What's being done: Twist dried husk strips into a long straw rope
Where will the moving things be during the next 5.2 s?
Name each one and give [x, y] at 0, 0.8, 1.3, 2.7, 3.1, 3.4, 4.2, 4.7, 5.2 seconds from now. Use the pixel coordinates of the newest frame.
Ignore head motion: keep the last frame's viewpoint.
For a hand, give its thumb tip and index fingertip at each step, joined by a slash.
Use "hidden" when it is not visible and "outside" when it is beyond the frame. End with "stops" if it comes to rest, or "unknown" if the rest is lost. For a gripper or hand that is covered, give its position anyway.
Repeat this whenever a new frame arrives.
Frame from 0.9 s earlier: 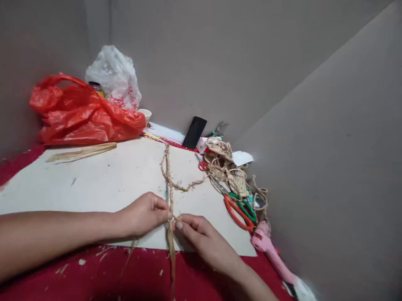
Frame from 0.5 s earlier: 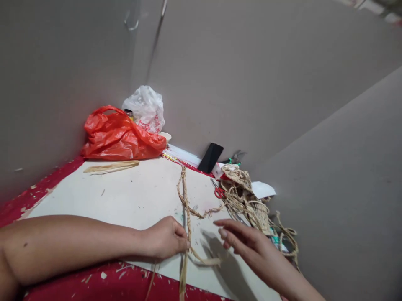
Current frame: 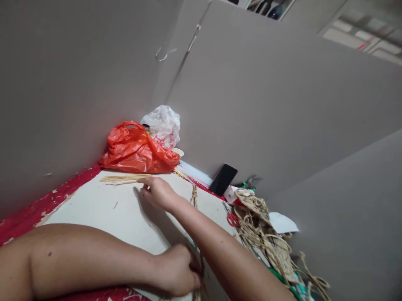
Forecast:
twisted straw rope: [195, 199] [199, 236] [194, 196] [197, 237] [197, 233] [197, 232] [203, 234] [206, 235] [207, 235]
wide dried husk strip: [126, 179] [161, 210] [163, 210] [139, 163] [133, 151] [114, 204] stops
narrow dried husk strip: [126, 182] [167, 210] [166, 210] [143, 166] [155, 187] [171, 214] outside [218, 296] [207, 281]
left hand: [195, 284]/[201, 289] [195, 284]/[199, 294] [194, 284]/[201, 294] [195, 286]/[201, 294] [195, 288]/[199, 296] [194, 286]/[200, 294] [208, 280]/[202, 290] [212, 280]/[206, 290] [213, 280]/[207, 292]
right hand: [144, 190]/[137, 184] [181, 195]/[176, 193] [156, 192]/[158, 192] [151, 175]/[153, 186] [152, 171]/[147, 174] [172, 185]/[166, 182] [237, 297]/[231, 288] [227, 296]/[221, 286] [216, 285]/[217, 292]

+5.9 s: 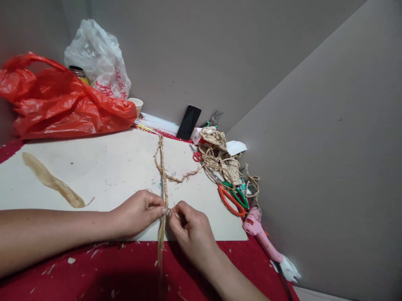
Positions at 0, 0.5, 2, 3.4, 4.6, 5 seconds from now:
left hand: [168, 212]/[165, 224] [166, 210]/[162, 212] [171, 211]/[163, 226] [171, 213]/[162, 219] [163, 226]/[163, 231] [169, 213]/[168, 224]
right hand: [172, 215]/[176, 224] [170, 214]/[163, 215] [165, 213]/[169, 222] [167, 212]/[161, 228] [164, 215]/[168, 228] [168, 215]/[168, 226]

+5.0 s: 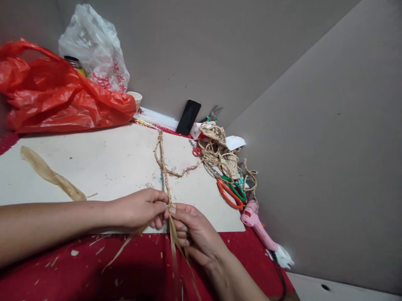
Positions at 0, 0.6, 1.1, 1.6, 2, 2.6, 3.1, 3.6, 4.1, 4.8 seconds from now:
left hand: [170, 206]/[169, 216] [170, 208]/[167, 220] [169, 208]/[163, 217] [168, 210]/[162, 220] [171, 214]/[163, 220] [170, 213]/[165, 224] [165, 222]/[162, 232] [164, 226]/[162, 227] [164, 212]/[160, 222] [164, 214]/[156, 223]
right hand: [170, 208]/[169, 219] [170, 209]/[171, 221] [170, 212]/[174, 227] [164, 219]/[161, 232] [156, 237]/[154, 239] [166, 206]/[167, 228] [163, 209]/[166, 231] [162, 212]/[163, 226] [163, 212]/[161, 224] [165, 217]/[162, 229]

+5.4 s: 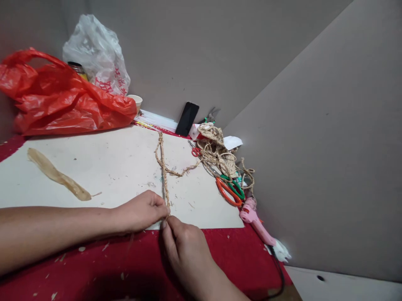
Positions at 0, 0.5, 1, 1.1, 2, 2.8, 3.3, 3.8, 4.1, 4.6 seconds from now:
twisted straw rope: [164, 171] [166, 172] [164, 171] [165, 171] [165, 171] [164, 171] [164, 173] [162, 172] [163, 171] [164, 163]
left hand: [171, 213]/[161, 222] [176, 214]/[171, 222] [170, 214]/[163, 224] [168, 213]/[161, 221] [168, 206]/[166, 213] [168, 214]/[161, 224] [168, 215]/[158, 223] [167, 217]/[158, 224] [165, 218]/[158, 224] [170, 208]/[156, 209]
right hand: [165, 224]/[164, 235] [189, 213]/[183, 213] [169, 208]/[173, 228] [169, 207]/[176, 227] [172, 211]/[170, 223] [170, 216]/[165, 227] [164, 230]/[162, 242] [181, 228]/[185, 245] [187, 166]/[187, 175] [175, 134]/[176, 139]

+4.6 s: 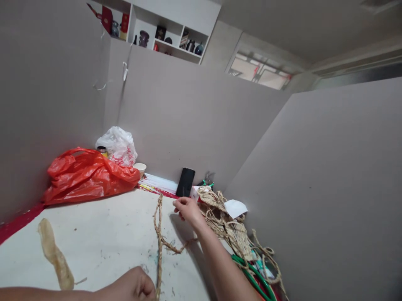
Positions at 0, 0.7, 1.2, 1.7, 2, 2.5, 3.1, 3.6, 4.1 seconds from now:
twisted straw rope: [160, 238] [160, 216] [147, 206] [147, 207] [142, 206] [143, 219] [149, 224] [178, 200] [232, 210]
left hand: outside [157, 257]/[149, 266] [144, 209]/[142, 218] [139, 204]/[141, 206] [138, 205]/[139, 208] [142, 216]/[139, 220] [145, 231]/[143, 239] [150, 253]/[150, 260] [143, 214]/[140, 223]
right hand: [174, 201]/[175, 206] [172, 189]/[175, 193] [148, 209]/[151, 203] [147, 208]/[147, 209] [145, 213]/[147, 218] [144, 222]/[141, 225] [151, 215]/[150, 215] [205, 182]/[206, 183] unknown

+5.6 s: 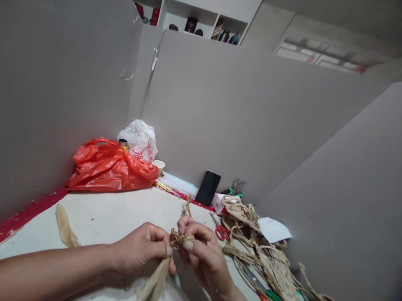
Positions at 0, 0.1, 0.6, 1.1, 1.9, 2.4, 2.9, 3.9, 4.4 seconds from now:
twisted straw rope: [180, 237] [180, 235] [174, 226] [172, 224] [172, 227] [173, 230] [179, 231] [181, 232] [177, 233]
left hand: [174, 252]/[170, 262] [174, 247]/[173, 262] [165, 247]/[174, 250] [161, 247]/[165, 245] [161, 251]/[160, 259] [164, 255]/[173, 259] [165, 253]/[161, 264] [171, 234]/[167, 250] [168, 234]/[165, 247]
right hand: [186, 244]/[188, 245] [188, 243]/[190, 244] [180, 228]/[178, 229] [177, 232]/[172, 226] [176, 240]/[176, 243] [176, 240]/[181, 243] [190, 217]/[191, 224] [197, 244]/[191, 252] [187, 226]/[180, 215]

